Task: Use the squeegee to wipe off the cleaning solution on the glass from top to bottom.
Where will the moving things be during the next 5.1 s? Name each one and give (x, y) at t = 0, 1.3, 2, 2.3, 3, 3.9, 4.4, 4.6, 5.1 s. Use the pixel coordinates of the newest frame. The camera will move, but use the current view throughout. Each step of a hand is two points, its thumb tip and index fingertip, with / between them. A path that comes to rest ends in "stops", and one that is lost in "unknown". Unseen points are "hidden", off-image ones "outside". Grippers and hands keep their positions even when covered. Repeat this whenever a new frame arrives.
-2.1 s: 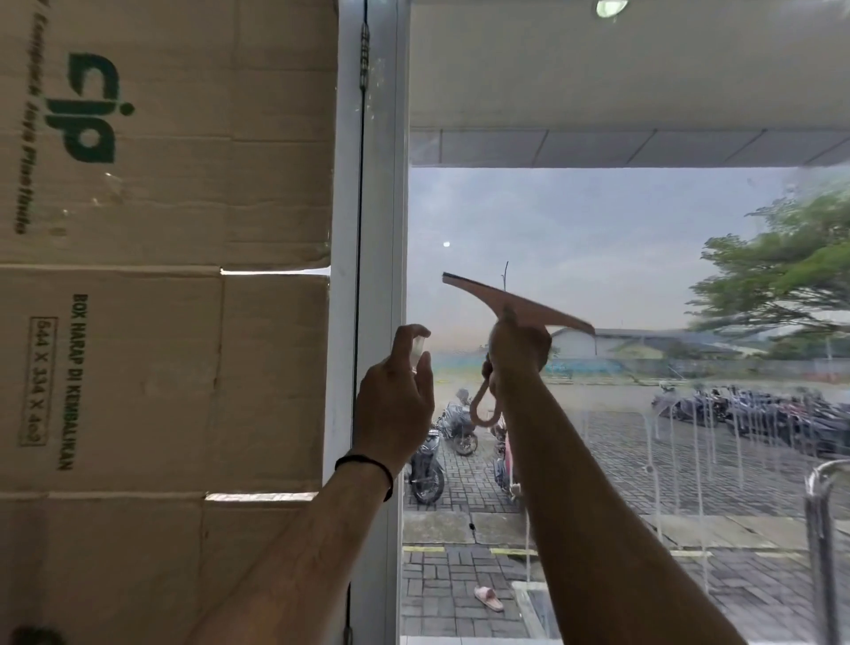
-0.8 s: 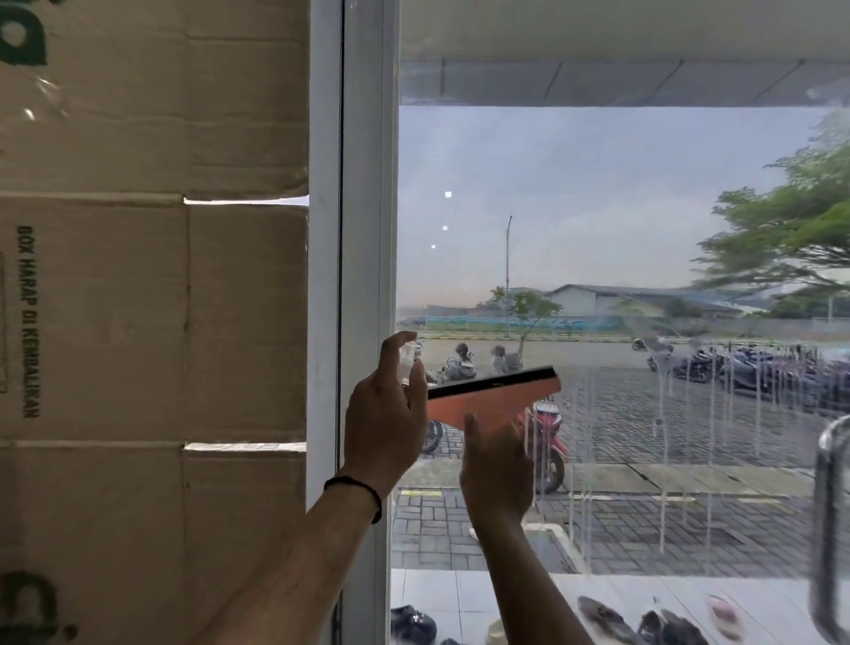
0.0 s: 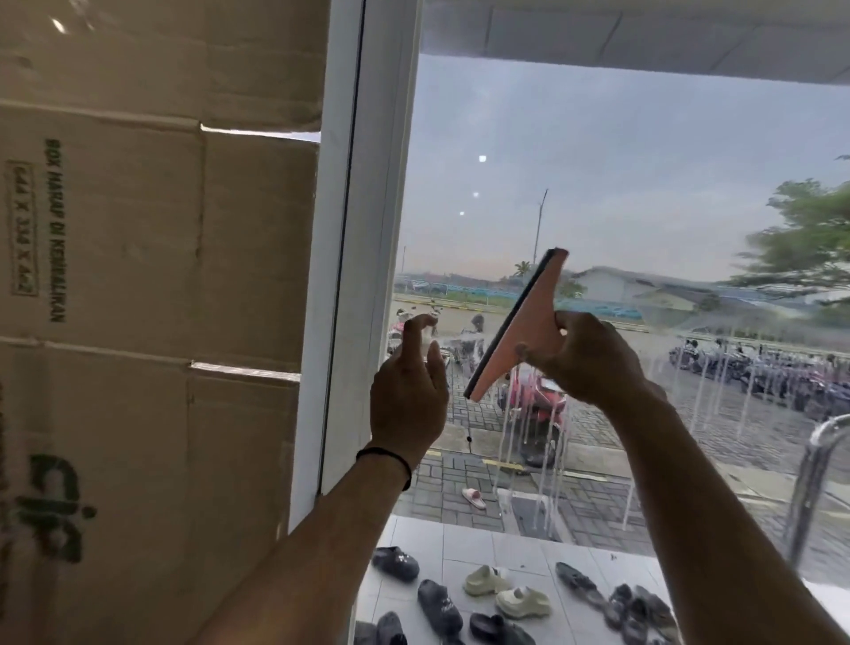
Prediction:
orange squeegee with black blade: (531, 328) (406, 312) (496, 305) (562, 290) (777, 325) outside outside outside outside
small clear spray bottle: (426, 346) (373, 338) (473, 322) (544, 304) (744, 330) outside outside outside outside
left hand: (435, 344)/(433, 321) (385, 335)/(379, 310) (486, 318)/(476, 291) (562, 301)/(554, 276) (757, 328)/(748, 301) outside outside outside outside
right hand: (516, 346)/(539, 328) (401, 316)/(419, 311) (482, 313)/(513, 308) (552, 301)/(587, 297) (770, 331)/(799, 334) outside outside outside outside

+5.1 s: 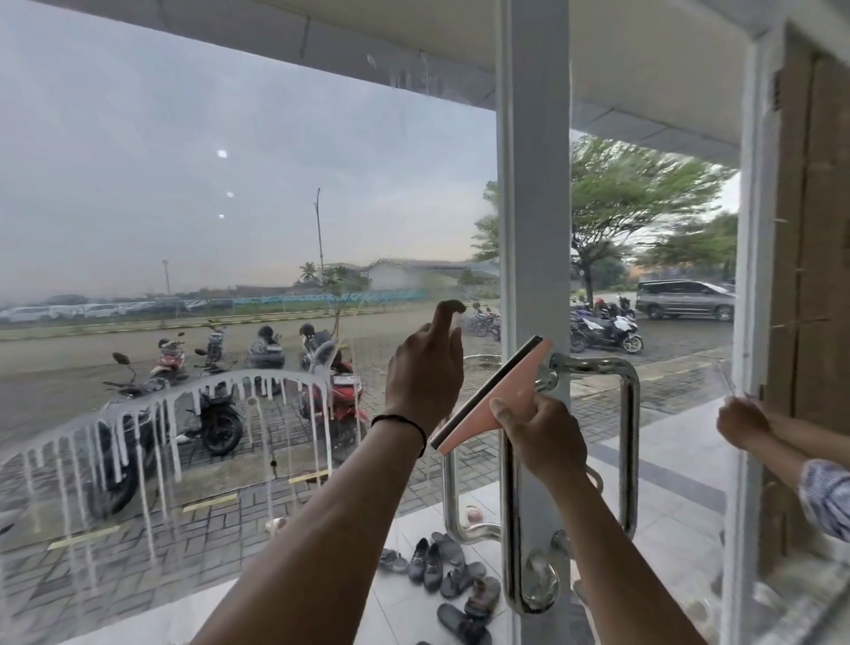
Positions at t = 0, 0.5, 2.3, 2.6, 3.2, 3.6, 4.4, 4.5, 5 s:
orange squeegee with black blade: (505, 400) (545, 294) (360, 345) (335, 400) (341, 421) (307, 439) (147, 473) (127, 479) (69, 492)
small clear spray bottle: (453, 332) (418, 302) (226, 403) (230, 425) (211, 449) (145, 470) outside outside outside
left hand: (455, 329)/(460, 311) (423, 300)/(420, 275) (237, 404)/(232, 376) (241, 427)/(237, 399) (211, 446)/(214, 417) (144, 463)/(149, 442) outside outside outside
right hand: (498, 395)/(516, 405) (543, 305)/(530, 318) (351, 347)/(341, 379) (325, 401)/(327, 431) (336, 426)/(311, 463) (300, 445)/(275, 480) (136, 480)/(110, 518) (117, 488)/(94, 527) (66, 502)/(44, 535)

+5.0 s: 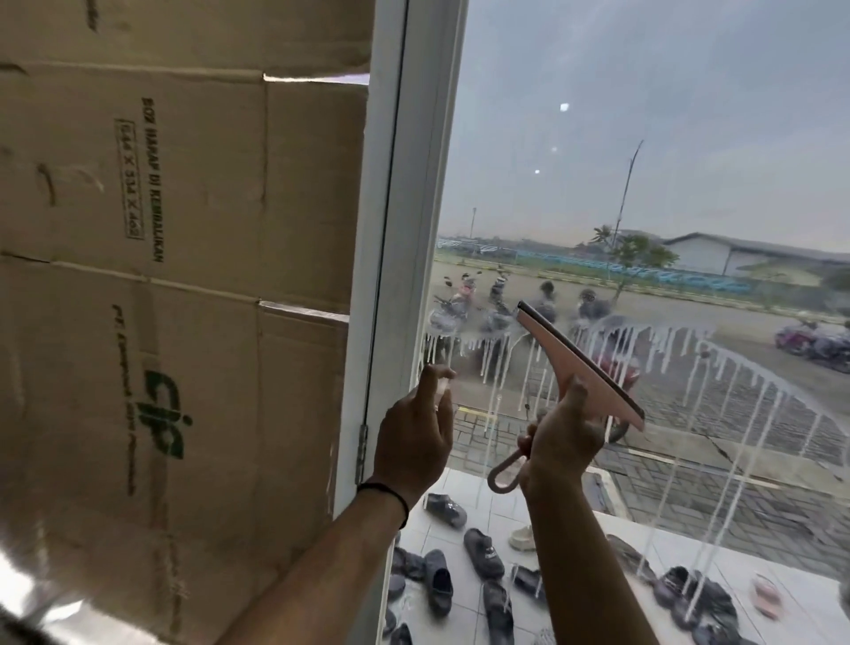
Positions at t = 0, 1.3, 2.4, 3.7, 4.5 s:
orange squeegee with black blade: (578, 375) (433, 355) (568, 349) (630, 412) (525, 381)
small clear spray bottle: (441, 394) (387, 349) (519, 349) (519, 367) (443, 350)
left hand: (444, 389)/(447, 378) (394, 347)/(395, 328) (531, 343)/(527, 326) (520, 362)/(520, 328) (449, 346)/(447, 331)
right hand: (579, 382)/(554, 397) (420, 358)/(444, 358) (562, 351)/(591, 355) (617, 416)/(644, 425) (512, 386)/(535, 397)

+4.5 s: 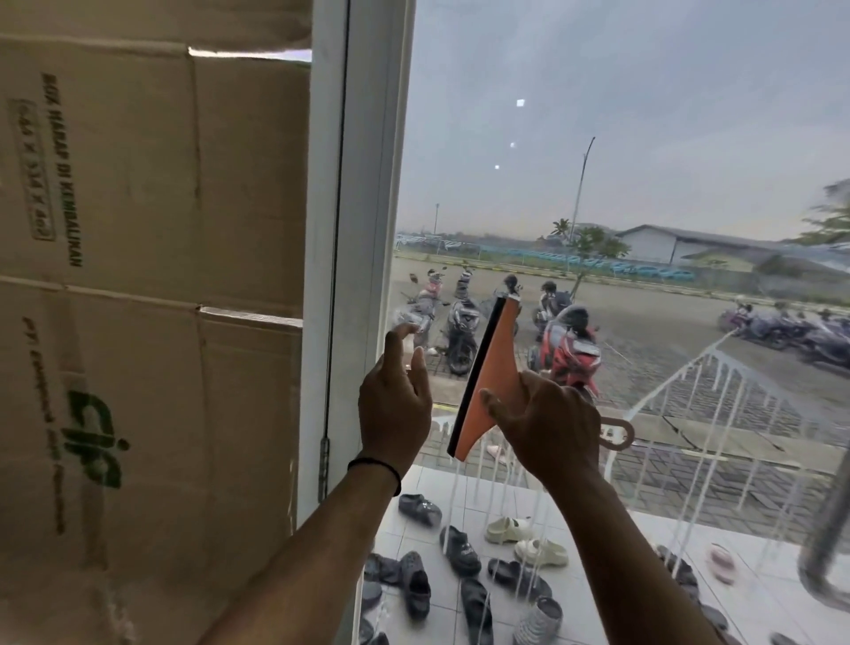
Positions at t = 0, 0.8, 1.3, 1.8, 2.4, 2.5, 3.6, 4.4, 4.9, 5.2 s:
orange squeegee with black blade: (497, 382) (597, 394) (691, 412) (682, 416) (435, 352) (418, 347) (448, 326) (649, 323) (745, 386) (763, 411)
small clear spray bottle: (408, 352) (532, 377) (615, 383) (599, 383) (384, 369) (365, 367) (406, 344) (598, 354) (659, 378) (646, 394)
left hand: (414, 349)/(412, 331) (541, 368)/(541, 349) (628, 375)/(633, 360) (610, 378)/(610, 360) (395, 365)/(392, 341) (376, 363)/(373, 340) (417, 343)/(414, 319) (606, 353)/(605, 326) (662, 378)/(665, 350) (653, 393)/(650, 367)
right hand: (483, 388)/(508, 398) (580, 396)/(606, 413) (684, 412)/(711, 424) (668, 419)/(701, 444) (424, 359)/(451, 359) (405, 353)/(433, 354) (428, 329)/(466, 326) (627, 324)/(667, 328) (729, 382)/(755, 416) (751, 397)/(764, 429)

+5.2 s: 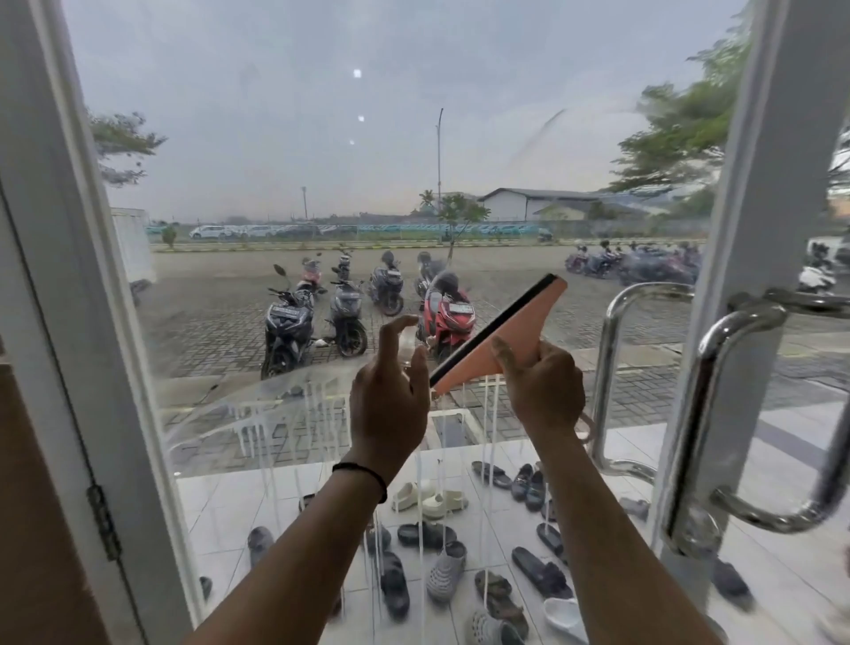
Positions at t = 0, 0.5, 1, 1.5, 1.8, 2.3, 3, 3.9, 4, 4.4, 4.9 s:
orange squeegee with black blade: (510, 340) (387, 290) (204, 240) (198, 256) (208, 252) (232, 284) (253, 391) (261, 461) (265, 464) (317, 472) (377, 451)
small clear spray bottle: (406, 350) (269, 343) (23, 355) (65, 366) (83, 355) (101, 367) (118, 404) (143, 473) (146, 472) (185, 482) (301, 444)
left hand: (412, 347)/(407, 324) (267, 337)/(260, 309) (38, 347)/(27, 317) (78, 360)/(72, 331) (95, 350)/(89, 322) (111, 364)/(106, 338) (129, 399)/(126, 374) (154, 462)/(157, 436) (158, 461)/(161, 439) (193, 474)/(194, 456) (308, 431)/(308, 416)
right hand: (495, 331)/(517, 356) (368, 285)/(385, 311) (168, 237)/(207, 265) (184, 251)/(201, 285) (188, 245)/(205, 280) (197, 284)/(240, 307) (221, 390)/(245, 417) (220, 473)/(273, 467) (231, 480)/(282, 472) (289, 494)/(328, 491) (354, 470)/(389, 467)

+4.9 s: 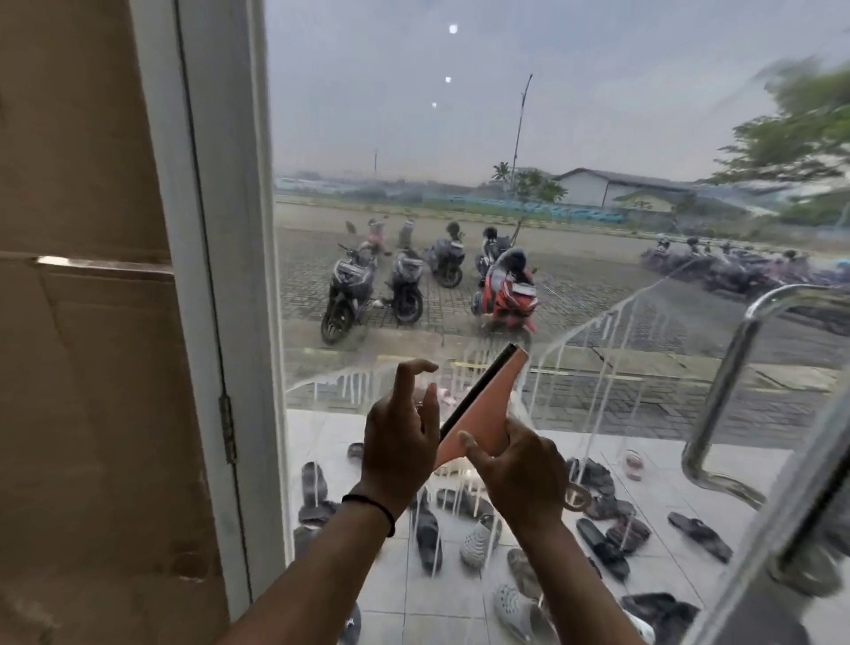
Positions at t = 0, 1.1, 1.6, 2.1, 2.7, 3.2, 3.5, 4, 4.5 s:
orange squeegee with black blade: (486, 415) (688, 382) (727, 388) (474, 324) (289, 286) (302, 273) (389, 261) (590, 263) (738, 283)
small clear spray bottle: (421, 394) (662, 355) (691, 369) (433, 353) (216, 330) (268, 310) (360, 308) (573, 308) (725, 332)
left hand: (429, 383)/(430, 369) (665, 347)/(674, 332) (687, 363)/(695, 341) (444, 349)/(440, 325) (229, 325)/(223, 297) (287, 307)/(279, 283) (374, 305)/(369, 281) (585, 307)/(586, 279) (727, 330)/(733, 301)
right hand: (464, 429)/(494, 433) (659, 413)/(684, 411) (690, 411)/(718, 416) (453, 365)/(477, 336) (275, 308)/(304, 290) (297, 293)/(324, 293) (369, 293)/(399, 274) (566, 289)/(602, 270) (706, 300)/(739, 294)

